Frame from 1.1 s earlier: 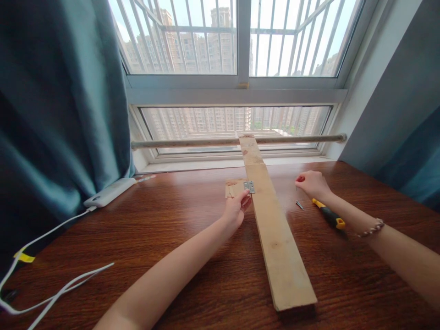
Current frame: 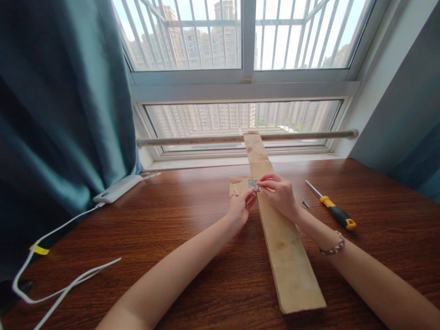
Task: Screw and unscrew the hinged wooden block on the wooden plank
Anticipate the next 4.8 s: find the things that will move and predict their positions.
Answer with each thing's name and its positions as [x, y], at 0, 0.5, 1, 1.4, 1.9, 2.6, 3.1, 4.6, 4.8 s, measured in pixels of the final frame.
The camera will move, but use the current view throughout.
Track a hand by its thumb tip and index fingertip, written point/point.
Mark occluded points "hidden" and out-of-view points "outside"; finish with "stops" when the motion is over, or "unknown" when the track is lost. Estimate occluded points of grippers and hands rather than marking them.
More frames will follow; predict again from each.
yellow and black screwdriver: [334, 210] [334, 210] [334, 187] [333, 169] [320, 150] [305, 159] [301, 163] [337, 214] [337, 214]

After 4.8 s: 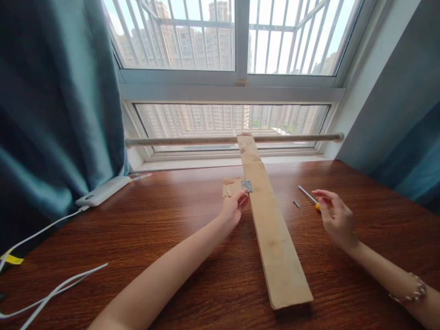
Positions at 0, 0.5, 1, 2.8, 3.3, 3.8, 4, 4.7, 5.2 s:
yellow and black screwdriver: [319, 207] hidden hidden [322, 210] [325, 193] [285, 146] [280, 151] [276, 158] [271, 157]
small metal screw: [296, 204] [290, 190] [285, 180] [242, 181] stops
right hand: [323, 202]/[318, 190] [294, 196]/[293, 196] [284, 176]/[282, 174] [312, 210]/[309, 213] [323, 186]/[318, 180] [281, 146]/[277, 151] [276, 151]/[272, 161] [267, 160]/[272, 164] [265, 161]/[266, 159]

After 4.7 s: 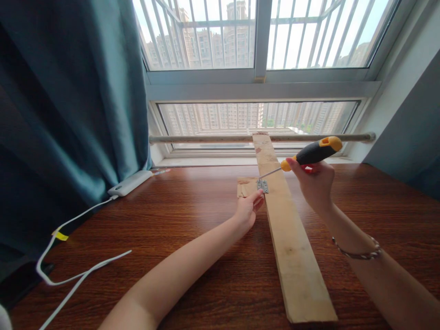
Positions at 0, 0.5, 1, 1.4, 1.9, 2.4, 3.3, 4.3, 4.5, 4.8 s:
yellow and black screwdriver: [304, 158] [302, 156] [299, 158] [304, 158] [299, 160] [295, 159] [288, 161] [311, 160] [303, 164] [308, 166]
right hand: [288, 160]/[292, 165] [287, 161]/[287, 159] [283, 165]/[293, 161] [284, 163]/[287, 161] [281, 166]/[287, 169] [278, 167]/[284, 166] [271, 168]/[279, 161] [286, 159]/[288, 164] [281, 163]/[283, 167] [288, 158]/[289, 164]

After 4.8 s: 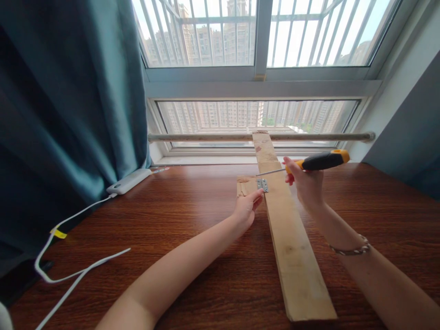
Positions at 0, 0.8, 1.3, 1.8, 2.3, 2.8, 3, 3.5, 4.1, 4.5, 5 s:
yellow and black screwdriver: [308, 164] [361, 232] stops
small metal screw: [332, 233] [332, 233] [332, 233] [332, 233] [299, 193] [264, 185] [261, 188] stops
right hand: [287, 157]/[289, 162] [362, 221]/[334, 212] [352, 218]/[331, 215] [341, 227]/[333, 231] [301, 190]/[298, 185] [265, 184]/[261, 182] [264, 187]/[258, 184] [262, 188]/[256, 190] [262, 188]/[256, 187] [260, 189]/[258, 193] [280, 179]/[280, 178]

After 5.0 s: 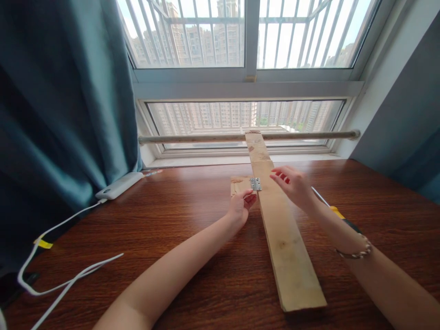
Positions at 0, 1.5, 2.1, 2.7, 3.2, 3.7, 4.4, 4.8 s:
yellow and black screwdriver: [341, 218] [304, 158] [295, 162] [297, 161] [297, 165] [297, 165] [291, 163] [293, 165]
right hand: [272, 178]/[272, 176] [294, 156]/[290, 165] [280, 166]/[284, 176] [283, 162]/[285, 172] [278, 169]/[283, 167] [281, 176]/[283, 163] [276, 170]/[278, 165] [272, 171]/[285, 166]

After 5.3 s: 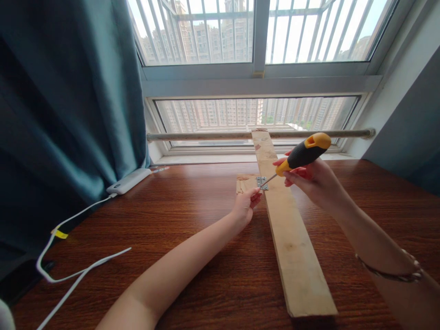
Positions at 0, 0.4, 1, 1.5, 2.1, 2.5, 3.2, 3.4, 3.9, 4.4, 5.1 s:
yellow and black screwdriver: [296, 159] [294, 161] [298, 161] [312, 162] [309, 160] [309, 162] [309, 157] [308, 156] [306, 160] [304, 161] [311, 161]
right hand: [282, 173]/[283, 162] [276, 173]/[288, 165] [285, 172]/[285, 161] [293, 159]/[296, 171] [290, 163]/[295, 165] [289, 171]/[296, 169] unknown

